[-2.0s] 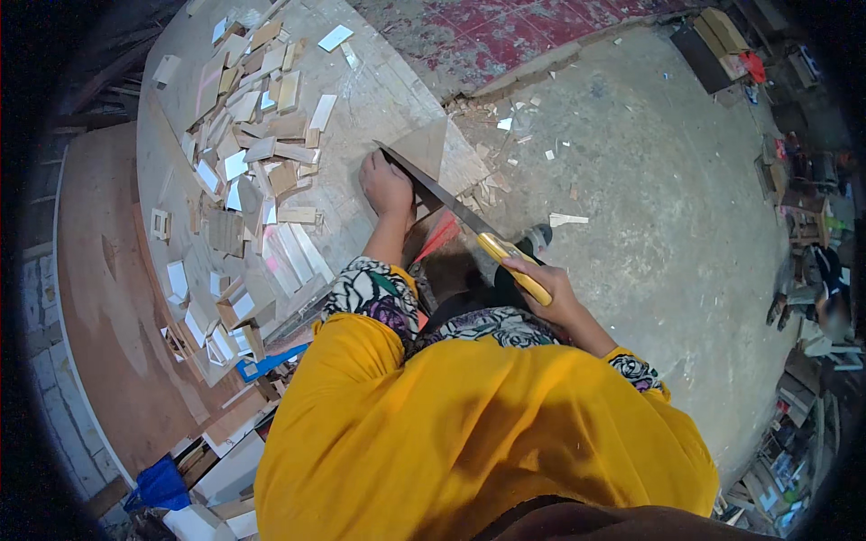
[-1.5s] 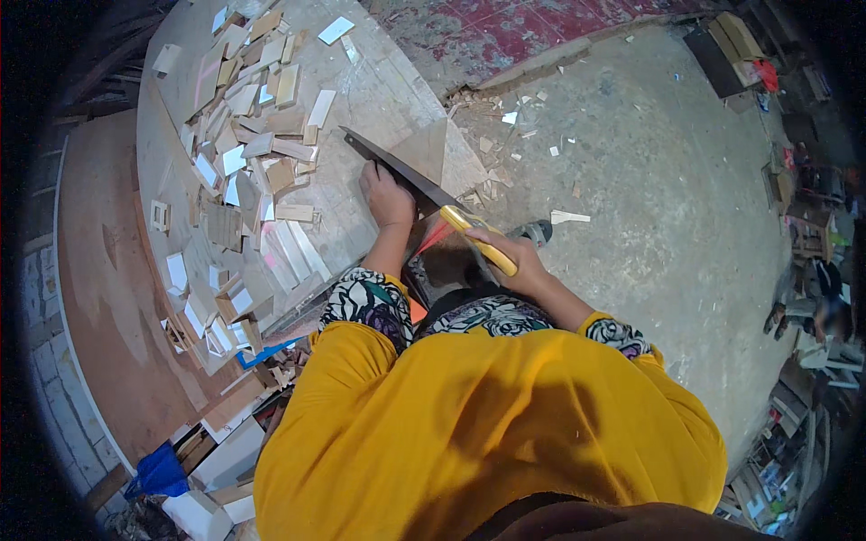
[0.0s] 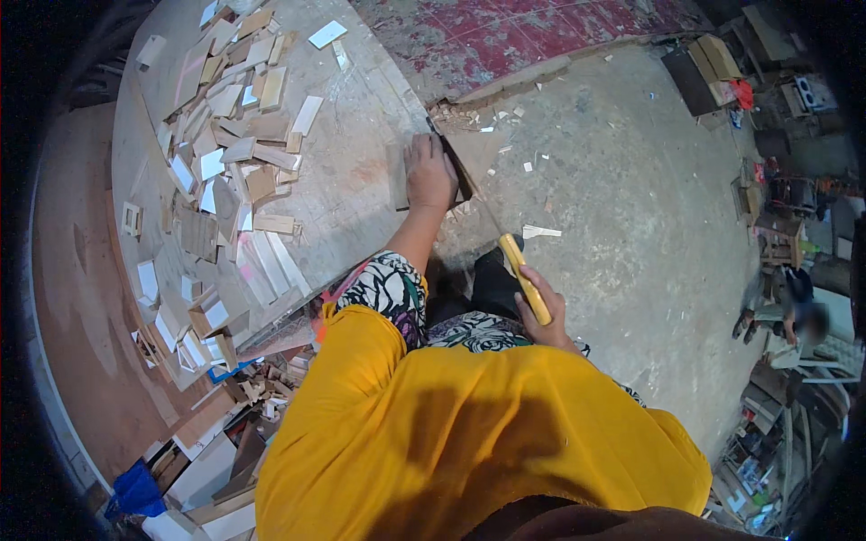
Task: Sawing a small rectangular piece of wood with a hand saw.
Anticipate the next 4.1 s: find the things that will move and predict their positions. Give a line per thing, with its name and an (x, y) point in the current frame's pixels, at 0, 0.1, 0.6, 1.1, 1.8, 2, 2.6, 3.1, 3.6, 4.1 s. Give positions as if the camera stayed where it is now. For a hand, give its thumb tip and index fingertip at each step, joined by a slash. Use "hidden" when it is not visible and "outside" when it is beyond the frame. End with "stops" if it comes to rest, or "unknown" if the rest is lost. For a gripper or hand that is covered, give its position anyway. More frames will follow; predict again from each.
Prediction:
hand saw with yellow handle: (497, 226) (499, 224) (496, 206) (509, 211) (512, 208) (513, 210) (507, 200) (514, 221) (504, 230) (527, 199)
thin brown wooden board: (441, 165) (444, 163) (448, 162) (449, 161) (455, 160) (456, 162) (455, 166) (458, 160) stops
right hand: (521, 295)/(522, 267) (521, 293)/(524, 264) (529, 279)/(530, 239) (543, 284)/(543, 241) (541, 279)/(544, 235) (547, 289)/(547, 248) (539, 263)/(536, 232) (539, 294)/(537, 274) (519, 303)/(517, 287) (556, 276)/(558, 256)

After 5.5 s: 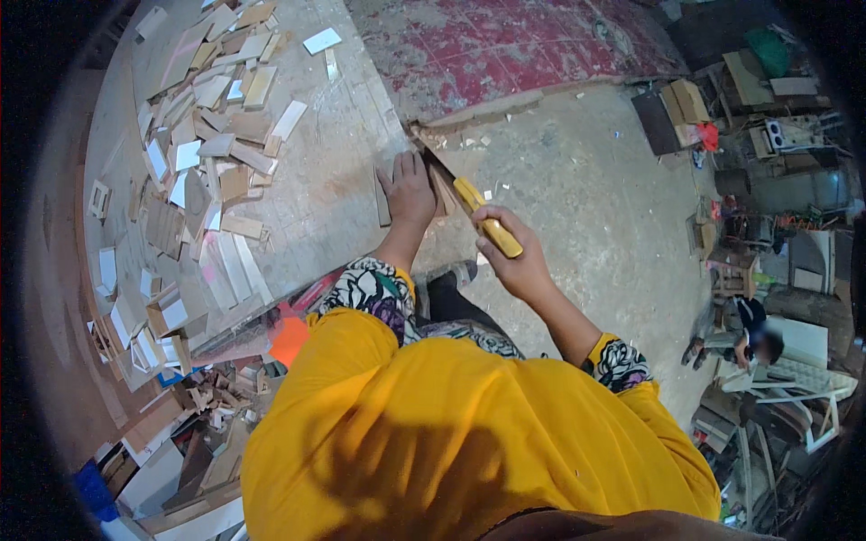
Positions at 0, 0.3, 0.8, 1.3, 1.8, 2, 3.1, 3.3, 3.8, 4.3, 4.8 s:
hand saw with yellow handle: (464, 193) (485, 210) (475, 188) (472, 224) (438, 248) (427, 247) (382, 206) (391, 231) (394, 241) (390, 222) (382, 226)
thin brown wooden board: (426, 181) (426, 181) (428, 182) (428, 183) (402, 202) (396, 202) (362, 190) (368, 205) (369, 220) (357, 207) (355, 204)
left hand: (424, 174)/(416, 154) (419, 166)/(410, 152) (421, 168)/(413, 150) (421, 171)/(415, 152) (392, 196)/(385, 173) (384, 201)/(376, 176) (361, 185)/(350, 166) (359, 205)/(349, 187) (359, 215)/(351, 196) (349, 200)/(343, 178) (361, 217)/(343, 183)
right hand: (487, 243)/(486, 219) (514, 275)/(513, 250) (505, 238)/(503, 213) (489, 289)/(489, 271) (461, 322)/(459, 305) (452, 325)/(450, 309) (407, 278)/(403, 259) (415, 297)/(411, 280) (419, 310)/(416, 293) (413, 287)/(412, 264) (407, 289)/(413, 277)

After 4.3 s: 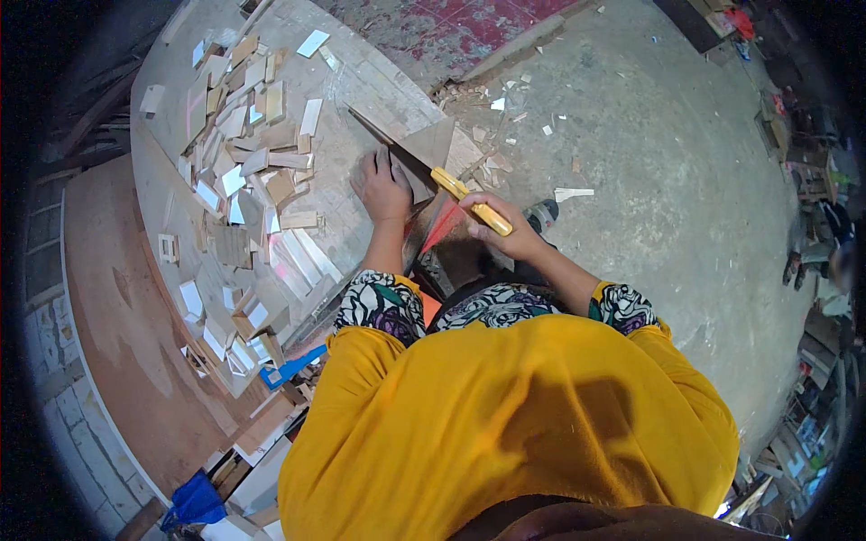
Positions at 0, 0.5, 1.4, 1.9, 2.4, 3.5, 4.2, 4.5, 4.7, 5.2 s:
hand saw with yellow handle: (430, 172) (428, 179) (461, 219) (463, 215) (468, 214) (493, 233) (473, 224) (498, 237) (505, 227) (496, 228)
left hand: (396, 166)/(384, 148) (413, 179)/(385, 153) (428, 194)/(391, 162) (421, 191)/(392, 162) (417, 187)/(394, 162) (422, 188)/(398, 161) stops
right hand: (471, 230)/(465, 207) (470, 235)/(474, 221) (497, 276)/(497, 267) (504, 272)/(504, 263) (513, 280)/(517, 275) (533, 291)/(539, 286) (521, 295)/(527, 291) (543, 302)/(549, 300) (548, 301)/(555, 300) (546, 297)/(553, 292)

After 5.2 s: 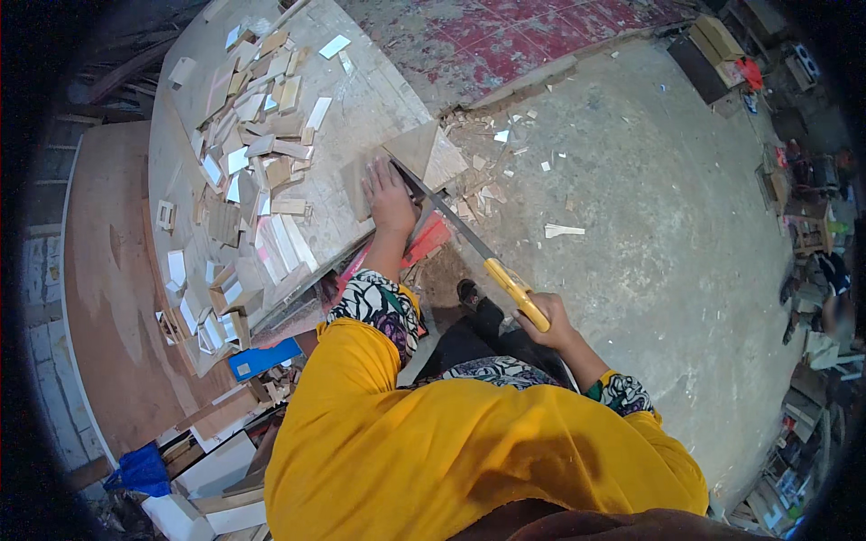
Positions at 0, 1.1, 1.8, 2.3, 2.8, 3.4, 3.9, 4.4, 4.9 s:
hand saw with yellow handle: (472, 241) (464, 250) (465, 230) (463, 235) (463, 248) (472, 229) (457, 237) (458, 235) (448, 223)
left hand: (412, 199)/(388, 163) (388, 161)/(378, 143) (385, 158)/(374, 142) (385, 162)/(372, 148) (386, 169)/(374, 155) (389, 171)/(373, 156) (383, 171)/(372, 156) (389, 175)/(374, 160) (389, 175)/(377, 159)
right hand: (515, 316)/(523, 312) (498, 329)/(510, 330) (506, 308)/(516, 311) (493, 312)/(502, 311) (495, 324)/(505, 320) (515, 313)/(524, 312) (499, 311)/(504, 307) (493, 300)/(498, 294) (479, 286)/(484, 281)

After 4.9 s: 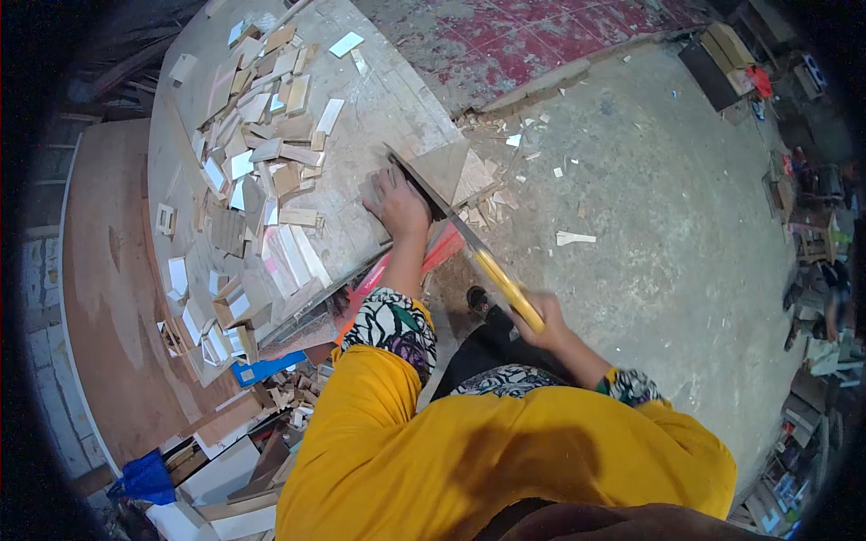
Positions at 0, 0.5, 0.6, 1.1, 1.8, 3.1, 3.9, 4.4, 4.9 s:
hand saw with yellow handle: (471, 239) (461, 226) (439, 202) (466, 239) (470, 250) (468, 235) (456, 212) (484, 254) (470, 232)
left hand: (407, 185)/(393, 168) (407, 184)/(395, 167) (404, 182)/(390, 167) (402, 177)/(386, 161) (431, 209)/(404, 178) (431, 211)/(406, 183) (431, 205)/(401, 173) (423, 203)/(402, 172) (435, 207)/(400, 176)
right hand: (502, 305)/(507, 299) (496, 292)/(502, 287) (481, 273)/(486, 268) (501, 314)/(504, 309) (500, 322)/(505, 316) (504, 304)/(508, 298) (499, 285)/(502, 280) (521, 324)/(528, 321) (510, 304)/(517, 302)

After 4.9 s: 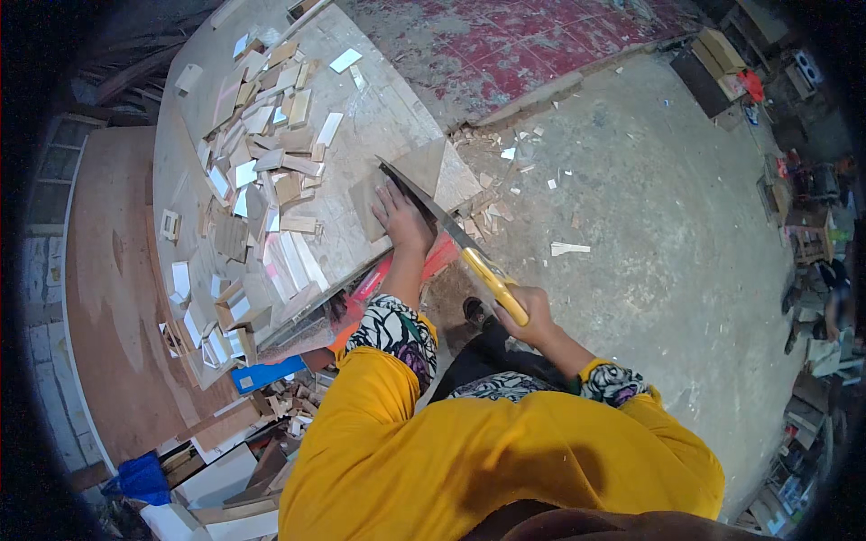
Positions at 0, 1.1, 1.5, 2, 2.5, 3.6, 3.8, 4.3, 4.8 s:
hand saw with yellow handle: (459, 237) (471, 262) (490, 274) (481, 257) (471, 249) (461, 248) (431, 201) (455, 234) (437, 207)
right hand: (497, 307)/(505, 304) (506, 332)/(511, 331) (530, 345)/(537, 342) (517, 322)/(521, 320) (505, 309)/(509, 305) (497, 309)/(499, 304) (474, 267)/(477, 261) (494, 306)/(499, 304) (479, 276)/(483, 272)

